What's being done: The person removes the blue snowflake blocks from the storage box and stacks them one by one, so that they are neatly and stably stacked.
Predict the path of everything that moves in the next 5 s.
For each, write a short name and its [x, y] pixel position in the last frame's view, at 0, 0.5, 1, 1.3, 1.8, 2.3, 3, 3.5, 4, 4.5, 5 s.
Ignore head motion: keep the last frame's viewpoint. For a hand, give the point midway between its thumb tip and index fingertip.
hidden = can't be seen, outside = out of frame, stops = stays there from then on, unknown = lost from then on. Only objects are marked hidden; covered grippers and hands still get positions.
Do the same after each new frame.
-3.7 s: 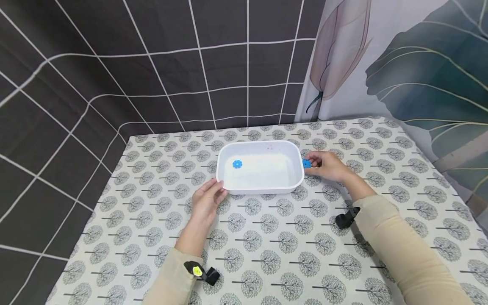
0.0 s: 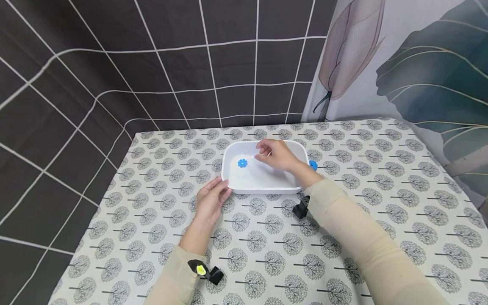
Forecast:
blue snowflake block: [242, 163] [242, 163] [242, 163] [242, 163] [243, 163] [247, 166] [247, 168] [249, 170] [251, 169] [253, 166] [258, 164]
right hand: [260, 153] [253, 154] [250, 160] [249, 164] [246, 168] [252, 169] [251, 169] [253, 170] [253, 173] [255, 171] [260, 167]

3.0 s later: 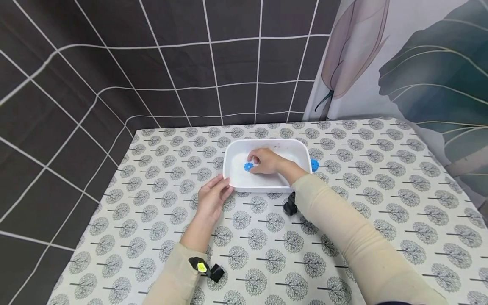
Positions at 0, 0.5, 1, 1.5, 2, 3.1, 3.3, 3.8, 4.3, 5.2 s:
blue snowflake block: [248, 166] [250, 168] [252, 168] [254, 164] [259, 162] [272, 153] [276, 151] [283, 146] [290, 142] [302, 144]
right hand: [252, 167] [254, 169] [254, 171] [255, 169] [261, 165] [274, 156] [278, 154] [286, 148] [292, 143] [306, 145]

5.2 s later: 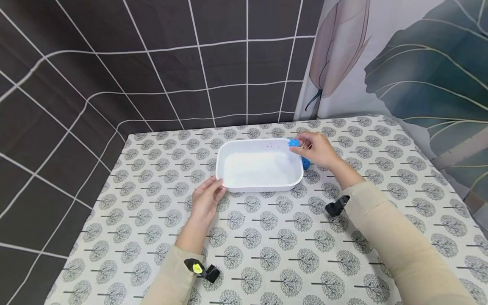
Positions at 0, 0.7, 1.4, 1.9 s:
blue snowflake block: [294, 143] [302, 145] [305, 151] [306, 157]
right hand: [297, 144] [305, 145] [309, 153] [309, 159]

